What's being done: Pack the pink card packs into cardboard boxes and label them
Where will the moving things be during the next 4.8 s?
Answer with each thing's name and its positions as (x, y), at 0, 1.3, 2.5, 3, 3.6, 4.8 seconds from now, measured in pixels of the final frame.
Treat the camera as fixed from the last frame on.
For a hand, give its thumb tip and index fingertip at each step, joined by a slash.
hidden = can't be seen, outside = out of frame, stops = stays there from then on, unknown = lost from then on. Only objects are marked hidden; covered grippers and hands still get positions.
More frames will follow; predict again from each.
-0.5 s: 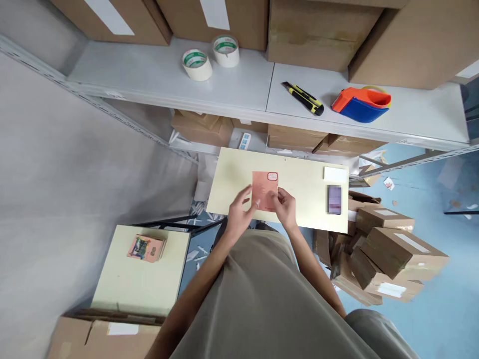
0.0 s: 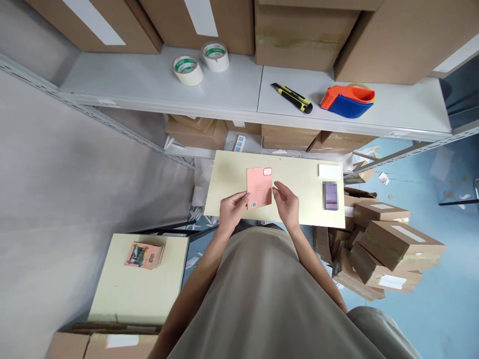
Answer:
pink card pack: (259, 187) (253, 195) (260, 197) (267, 192) (244, 199) (226, 172)
left hand: (252, 194)/(252, 192) (241, 195)/(242, 198) (239, 191)/(244, 192) (264, 211)/(272, 206) (243, 200)/(240, 194) (218, 177)/(221, 172)
right hand: (272, 189)/(272, 184) (264, 196)/(257, 197) (277, 190)/(265, 198) (261, 198)/(262, 194) (249, 207)/(245, 207) (232, 173)/(234, 174)

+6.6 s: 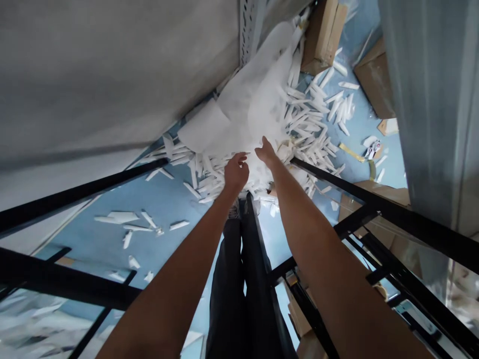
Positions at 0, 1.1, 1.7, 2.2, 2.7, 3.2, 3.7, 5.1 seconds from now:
white foam wrapping sheet: (258, 105) hidden hidden hidden hidden hidden outside outside

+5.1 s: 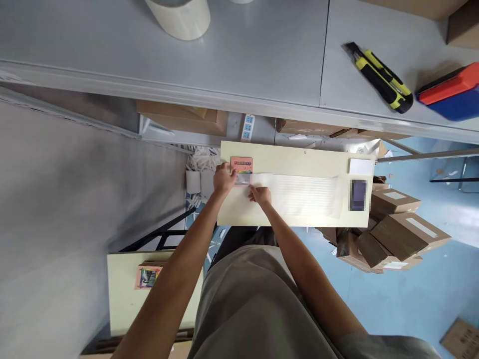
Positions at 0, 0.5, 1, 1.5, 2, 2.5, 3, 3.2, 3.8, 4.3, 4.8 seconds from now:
pink card pack: (241, 171) (246, 159) (304, 195) (318, 195) (314, 194) (317, 194) (313, 193) (312, 194) (312, 193) (312, 193) (304, 196)
white foam wrapping sheet: (281, 198) (283, 197) (283, 197) (283, 197) (287, 197) (275, 197) (272, 195) (270, 195) (269, 193) (266, 194) (260, 195)
left hand: (234, 170)/(230, 165) (243, 153)/(240, 157) (304, 190)/(297, 192) (312, 194)/(309, 189) (308, 194)/(305, 189) (311, 192)/(310, 198) (307, 195)/(307, 196) (303, 195)/(305, 196) (303, 196)/(304, 195) (316, 201)/(307, 195) (305, 205)/(303, 202)
right hand: (250, 185)/(250, 196) (249, 184)/(251, 195) (319, 203)/(311, 200) (328, 202)/(326, 202) (339, 206)/(335, 209) (316, 207)/(313, 208) (325, 195)/(324, 193) (320, 191)/(319, 186) (319, 187)/(320, 186) (323, 192)/(312, 185) (311, 184)/(302, 179)

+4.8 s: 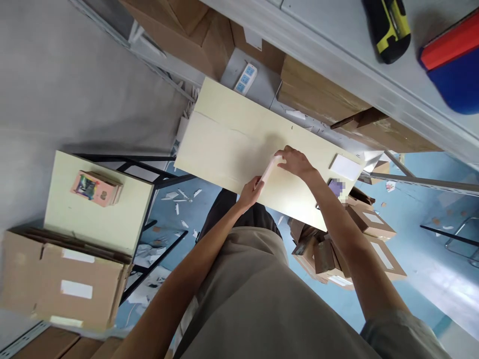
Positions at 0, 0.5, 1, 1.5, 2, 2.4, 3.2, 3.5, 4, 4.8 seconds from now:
pink card pack: (268, 173) (257, 169) stops
yellow and black utility knife: (388, 22) (388, 22) (388, 22) outside (341, 53) (287, 173) (253, 156) (252, 155) (244, 177) (246, 200)
left hand: (263, 181)/(266, 180) (251, 182)/(250, 187) (267, 190)/(266, 190) (363, 54)/(371, 41) (262, 125)/(263, 123) (246, 176)/(251, 160) (242, 160)/(252, 146) stops
right hand: (281, 164)/(275, 156) (273, 152)/(272, 154) (287, 159)/(284, 156) (382, 18)/outside (355, 74)/(355, 56) (289, 180)/(290, 172) (248, 162)/(258, 151) (247, 161)/(257, 148) (239, 186)/(246, 171) (240, 211)/(251, 195)

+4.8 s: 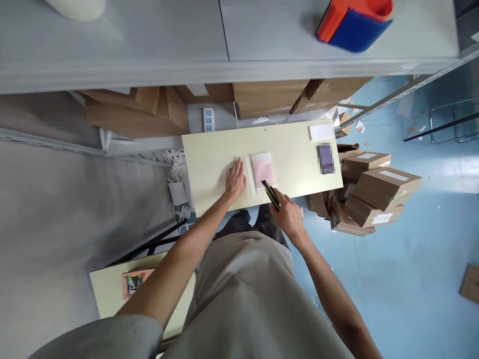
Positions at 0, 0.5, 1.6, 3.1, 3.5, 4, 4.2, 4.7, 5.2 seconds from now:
pink card pack: (263, 172) (263, 172) (264, 170) (251, 162) (241, 168) (238, 165) (229, 164) (215, 177) (203, 160)
yellow and black utility knife: (272, 195) (279, 82) (275, 25) stops
left hand: (246, 175)/(245, 160) (262, 109)/(267, 108) (257, 178)/(256, 175) (262, 182)/(259, 165) (227, 172)/(220, 163) (235, 170)/(221, 157) (237, 173)/(229, 163) (209, 177)/(210, 173) (202, 166)/(195, 158)
right hand: (274, 205)/(273, 188) (287, 95)/(290, 79) (274, 173)/(273, 168) (251, 161)/(257, 172) (253, 156)/(248, 162) (246, 154)/(241, 163) (233, 167)/(230, 171) (220, 176)/(223, 169) (200, 162)/(210, 157)

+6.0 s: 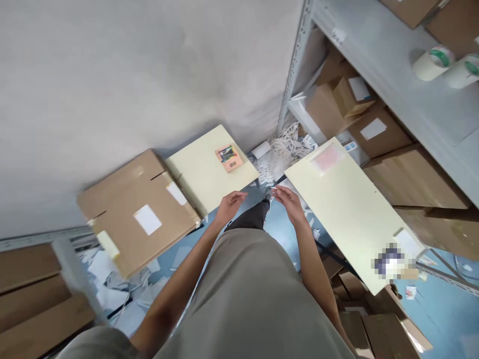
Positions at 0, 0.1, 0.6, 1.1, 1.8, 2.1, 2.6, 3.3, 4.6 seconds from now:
bunch of flattened cardboard boxes: (138, 212) (138, 212) (138, 212) (140, 215) (91, 221) (77, 214) (74, 213) (78, 221) (131, 223)
single flattened cardboard box: hidden hidden hidden hidden outside outside (16, 308) outside hidden
left hand: (246, 197)/(246, 196) (233, 208)/(234, 206) (180, 232)/(182, 224) (162, 257)/(163, 236) (54, 269)/(65, 242) (19, 260)/(30, 234) (9, 263)/(23, 237) (22, 268)/(35, 242) (144, 263)/(154, 245)
right hand: (277, 190)/(275, 187) (264, 201)/(262, 197) (199, 232)/(201, 231) (178, 238)/(180, 239) (170, 242)/(170, 242) (172, 244)/(175, 246) (173, 238)/(173, 238) (120, 252)/(131, 243) unknown

